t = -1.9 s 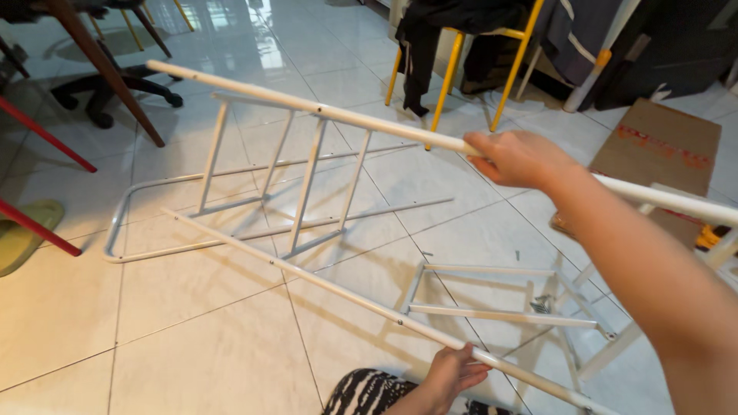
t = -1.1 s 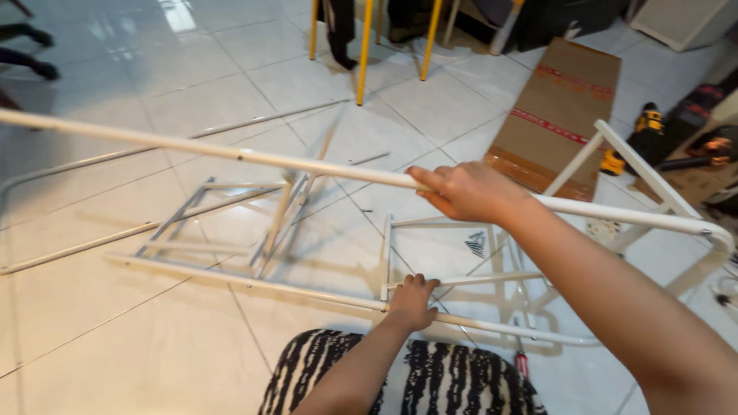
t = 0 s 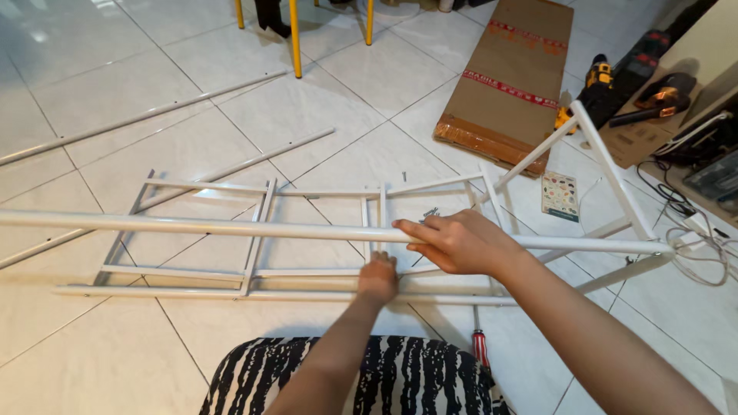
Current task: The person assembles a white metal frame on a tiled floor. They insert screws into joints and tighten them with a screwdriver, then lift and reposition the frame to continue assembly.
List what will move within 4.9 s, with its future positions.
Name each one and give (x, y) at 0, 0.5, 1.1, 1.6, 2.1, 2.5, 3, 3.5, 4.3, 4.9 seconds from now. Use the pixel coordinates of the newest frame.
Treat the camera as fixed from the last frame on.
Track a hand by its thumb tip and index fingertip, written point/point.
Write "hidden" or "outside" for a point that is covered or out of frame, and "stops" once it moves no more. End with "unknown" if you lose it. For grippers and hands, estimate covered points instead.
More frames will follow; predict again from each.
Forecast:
white metal rack frame: (340, 236) (337, 244) (345, 227) (340, 228) (342, 235) (333, 259) (338, 246) (350, 219) (339, 224) (340, 243)
left hand: (395, 281)/(392, 267) (370, 273)/(364, 264) (273, 233)/(263, 220) (263, 237)/(254, 224) (273, 245)/(271, 240) (271, 252)/(270, 243) (274, 244)/(270, 250) (297, 234)/(288, 236) (273, 246)/(268, 249) (246, 282)/(247, 298)
right hand: (412, 249)/(397, 221) (421, 257)/(419, 232) (417, 257)/(422, 238) (450, 250)/(458, 230) (446, 264)/(447, 256) (441, 238)/(436, 229) (438, 232)/(434, 225) (430, 268)/(426, 250) (280, 267)/(301, 251) (263, 264)/(260, 251)

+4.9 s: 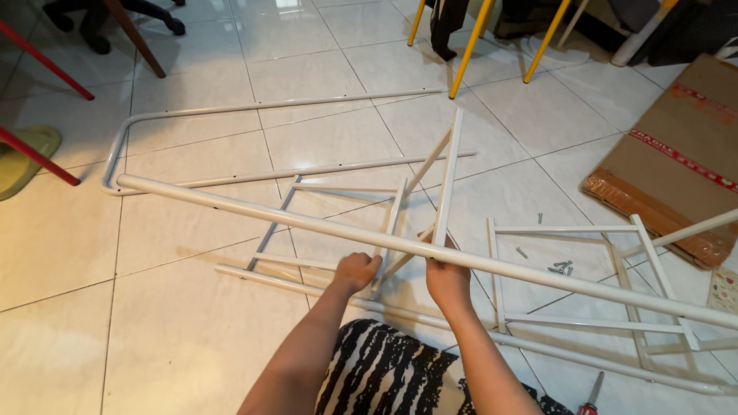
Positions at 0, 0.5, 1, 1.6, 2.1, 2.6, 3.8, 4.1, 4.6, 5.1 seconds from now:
white metal rack frame: (455, 258) (460, 255) (444, 254) (441, 253) (441, 253) (441, 253) (421, 242) (425, 244) (422, 250) (420, 255)
white square metal bracket: (577, 277) (577, 277) (577, 277) (577, 277) (577, 277) (580, 271) (559, 263) (565, 269) (549, 276) (545, 279)
small silver screw: hidden (410, 233) (391, 236) hidden hidden (631, 333) (572, 317) (589, 333) (630, 370) (625, 371)
left hand: (377, 259)/(371, 273) (262, 195)/(272, 188) (218, 188)/(212, 182) (327, 261)/(313, 256) (531, 327)/(523, 295) (611, 305)/(595, 265) (600, 318)/(606, 281) (605, 324)/(613, 293) (602, 336)/(581, 294) (599, 341)/(576, 297)
right hand: (425, 249)/(424, 238) (406, 236)/(406, 227) (385, 242)/(390, 234) (448, 276)/(457, 268) (595, 345)/(612, 342) (640, 323)/(633, 330) (559, 314)/(555, 310) (581, 353)/(581, 326) (627, 382)/(632, 377) (622, 378)/(626, 391)

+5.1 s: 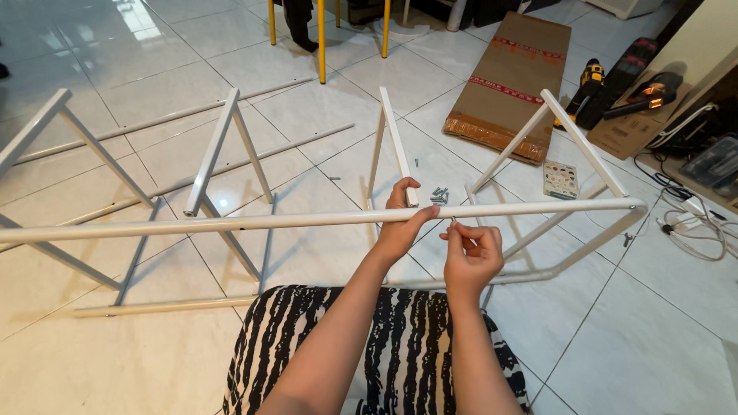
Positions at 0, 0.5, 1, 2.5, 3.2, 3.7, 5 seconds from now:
white square metal bracket: (391, 180) (391, 178) (393, 177) (407, 174) (406, 164) (413, 166) (415, 164)
red-handled screwdriver: (488, 300) (488, 300) (488, 300) (488, 300) (488, 300) (488, 300) (533, 296)
left hand: (435, 208)/(416, 186) (433, 212)/(418, 190) (439, 217)/(423, 190) (442, 222)/(444, 178) (444, 207)/(450, 187) (446, 205)/(452, 191) (445, 201)/(450, 184)
right hand: (453, 226)/(457, 234) (451, 230)/(456, 222) (454, 226)/(466, 204) (448, 226)/(454, 209) (450, 215)/(464, 200) (455, 217)/(470, 201) (537, 317)/(540, 304)

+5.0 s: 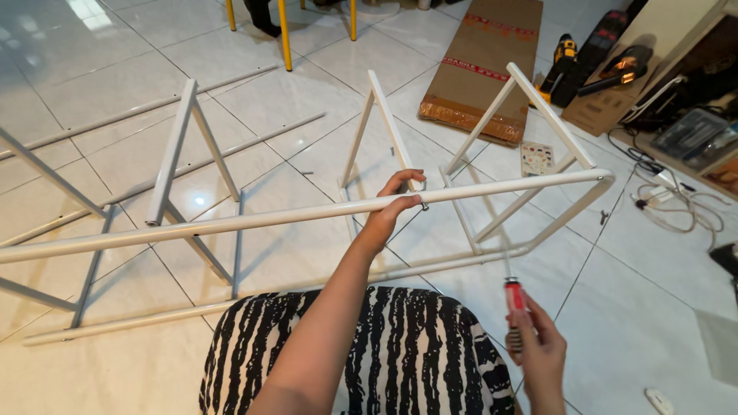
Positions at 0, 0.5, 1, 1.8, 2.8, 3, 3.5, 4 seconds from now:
red-handled screwdriver: (513, 290) (471, 285) (467, 280) (457, 278) (458, 276) (456, 276) (457, 274) (464, 273)
right hand: (518, 311)/(522, 296) (478, 311)/(488, 292) (475, 308)/(484, 288) (467, 304)/(480, 290) (474, 294)/(479, 285) (456, 302)/(477, 298) (465, 296)/(466, 294) (471, 302)/(487, 285)

